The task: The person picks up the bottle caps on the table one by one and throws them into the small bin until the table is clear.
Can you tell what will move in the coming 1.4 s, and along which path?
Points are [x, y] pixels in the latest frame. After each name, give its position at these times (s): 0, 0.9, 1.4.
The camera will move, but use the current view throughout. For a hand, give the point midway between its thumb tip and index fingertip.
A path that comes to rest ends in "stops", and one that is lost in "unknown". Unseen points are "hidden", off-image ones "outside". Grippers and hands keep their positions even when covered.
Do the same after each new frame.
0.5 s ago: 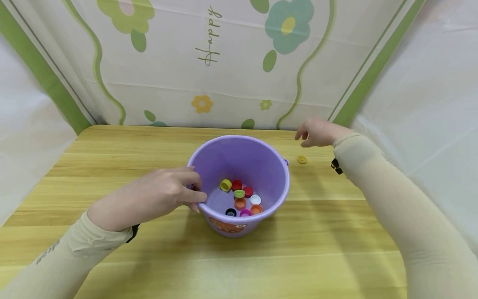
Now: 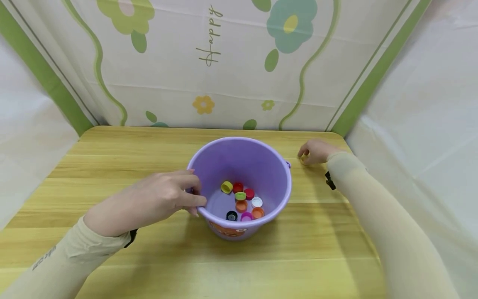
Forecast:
yellow-orange bottle cap: [304, 159] [301, 127] [284, 107]
right hand: [303, 160] [298, 131] [281, 111]

